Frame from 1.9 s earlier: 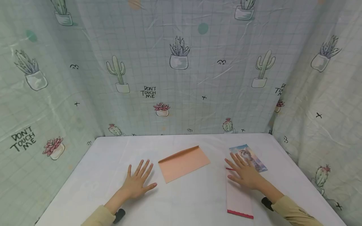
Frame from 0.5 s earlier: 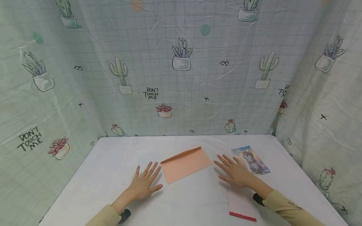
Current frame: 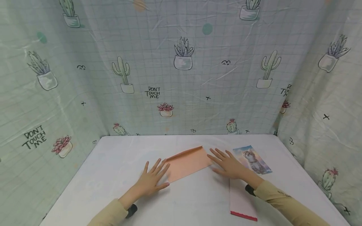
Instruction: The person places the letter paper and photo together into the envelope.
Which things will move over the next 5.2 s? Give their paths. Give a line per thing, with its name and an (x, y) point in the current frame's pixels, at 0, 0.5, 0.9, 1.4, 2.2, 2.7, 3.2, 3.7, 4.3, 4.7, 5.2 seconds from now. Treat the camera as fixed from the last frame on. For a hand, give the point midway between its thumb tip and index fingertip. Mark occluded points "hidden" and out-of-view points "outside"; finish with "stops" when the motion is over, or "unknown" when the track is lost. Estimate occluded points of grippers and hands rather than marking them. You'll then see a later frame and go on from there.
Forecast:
right hand: (209, 163) (205, 160) (200, 161) (196, 161) (194, 158) (194, 154) (192, 153) stops

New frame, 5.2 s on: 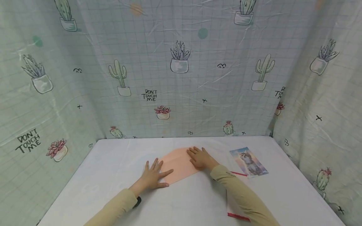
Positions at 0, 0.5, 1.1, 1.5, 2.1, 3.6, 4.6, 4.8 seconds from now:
right hand: (186, 155) (189, 156) (197, 160) (208, 165) (223, 173) (237, 156) stops

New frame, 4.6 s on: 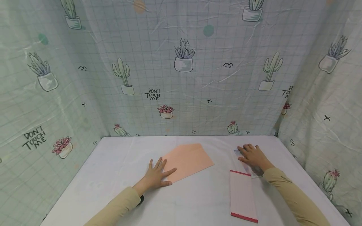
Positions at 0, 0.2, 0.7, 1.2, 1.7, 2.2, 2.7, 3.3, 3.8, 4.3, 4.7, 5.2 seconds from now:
cat photo: (253, 161) (253, 161) (253, 161) (254, 157) (249, 145) (236, 147) (223, 147) (212, 142) (207, 137) (203, 136) (201, 137) (198, 139)
right hand: (238, 154) (239, 154) (240, 153) (247, 141) (252, 133) (246, 135) (235, 136) (223, 133) (218, 127) (214, 125) (212, 127) (209, 133)

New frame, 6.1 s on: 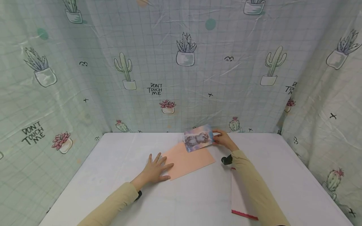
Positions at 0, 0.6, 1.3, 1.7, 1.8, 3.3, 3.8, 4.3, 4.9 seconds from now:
cat photo: (199, 138) (198, 137) (194, 139) (191, 141) (190, 141) (186, 148) stops
right hand: (212, 135) (210, 132) (205, 133) (202, 135) (201, 136) (199, 145) (198, 144) (196, 142) (183, 144)

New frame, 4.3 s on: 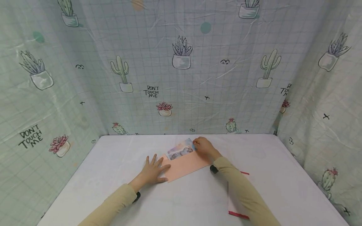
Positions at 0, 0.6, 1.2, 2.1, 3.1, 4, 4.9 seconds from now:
cat photo: (183, 151) (184, 152) (184, 153) (185, 155) (186, 158) stops
right hand: (192, 145) (180, 147) (177, 149) (179, 153) (179, 156) (180, 158) (182, 157)

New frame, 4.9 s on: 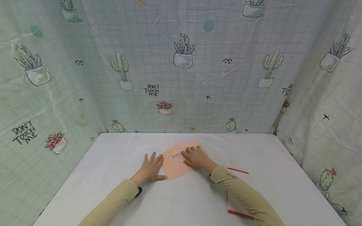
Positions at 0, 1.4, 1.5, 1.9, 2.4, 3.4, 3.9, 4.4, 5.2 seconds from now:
right hand: (181, 157) (186, 162) (187, 162) (192, 163) (207, 168) (230, 177) (228, 175) (228, 177) (232, 180)

